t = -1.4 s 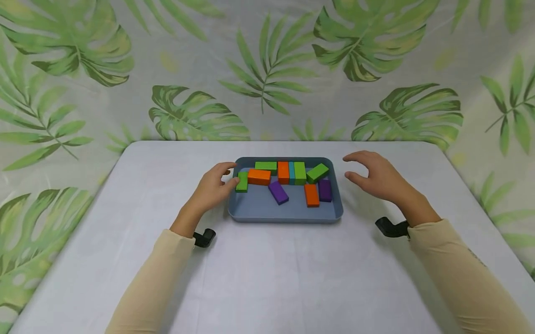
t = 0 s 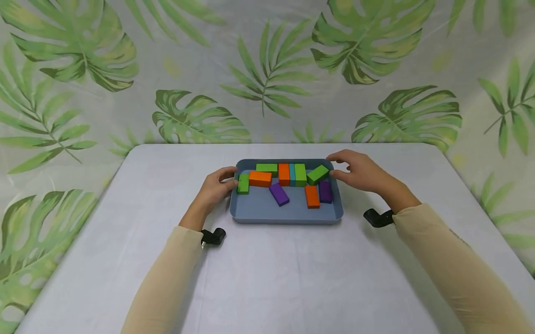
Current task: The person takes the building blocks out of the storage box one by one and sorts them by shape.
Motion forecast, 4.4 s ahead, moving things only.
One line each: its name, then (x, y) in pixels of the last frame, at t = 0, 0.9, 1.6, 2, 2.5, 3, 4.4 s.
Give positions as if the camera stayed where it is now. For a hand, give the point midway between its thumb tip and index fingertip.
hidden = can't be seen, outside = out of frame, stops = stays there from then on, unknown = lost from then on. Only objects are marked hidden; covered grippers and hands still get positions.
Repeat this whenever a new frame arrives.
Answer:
teal rectangular block: (293, 173) (293, 173) (292, 175) (292, 173) (297, 164) (318, 153) (347, 164)
right hand: (331, 167) (294, 172) (292, 176) (291, 176) (295, 165) (317, 153) (347, 164)

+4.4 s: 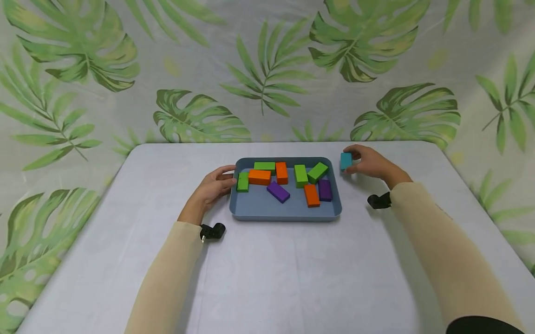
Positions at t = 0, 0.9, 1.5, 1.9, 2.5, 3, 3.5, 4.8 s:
right hand: (346, 162) (340, 168) (341, 167) (342, 167) (341, 167) (341, 166) (342, 166) (321, 151)

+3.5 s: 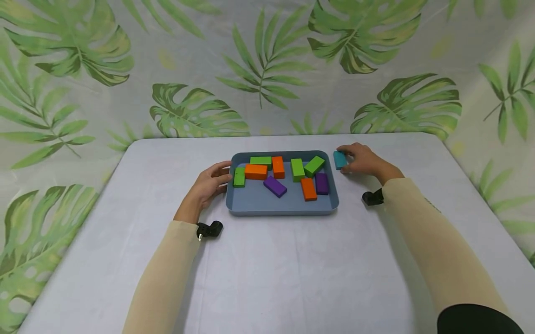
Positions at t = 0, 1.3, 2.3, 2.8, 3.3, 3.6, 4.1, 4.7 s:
green rectangular block: (239, 176) (239, 176) (239, 176) (239, 176) (239, 177) (239, 177) (239, 177) (241, 165)
right hand: (341, 160) (320, 145) (269, 165) (246, 170) (241, 175) (241, 177) (242, 177) (242, 166)

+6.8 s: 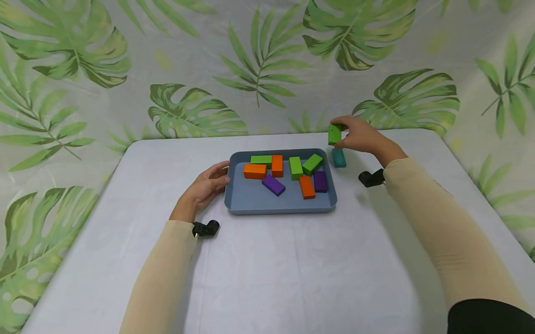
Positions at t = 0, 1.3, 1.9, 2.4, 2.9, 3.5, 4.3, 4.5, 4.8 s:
green rectangular block: (334, 135) (355, 156) (351, 158) stops
right hand: (335, 135) (356, 155) (352, 157) (351, 156) (350, 156) (350, 156) (347, 143) (337, 140) (319, 145)

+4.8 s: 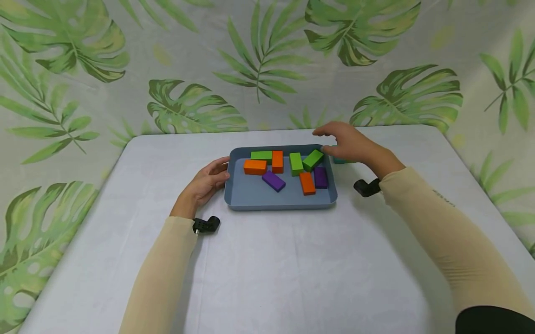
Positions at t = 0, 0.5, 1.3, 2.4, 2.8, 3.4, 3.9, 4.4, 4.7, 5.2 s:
orange rectangular block: (308, 183) (308, 183) (307, 184) (307, 179) (312, 169) (325, 156) (341, 149) (365, 150) (372, 154) (366, 154)
right hand: (321, 142) (306, 172) (306, 186) (306, 178) (312, 170) (324, 156) (341, 150) (365, 151) (371, 154) (366, 155)

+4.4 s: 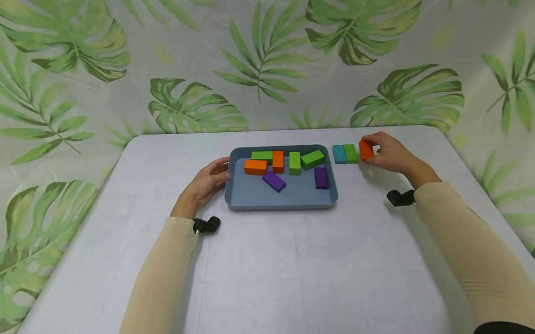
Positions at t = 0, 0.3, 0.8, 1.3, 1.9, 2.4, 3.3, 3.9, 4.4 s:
right hand: (365, 151) (372, 154) (366, 155) (361, 154) (359, 153) (359, 153) (352, 146) (324, 169) (320, 175)

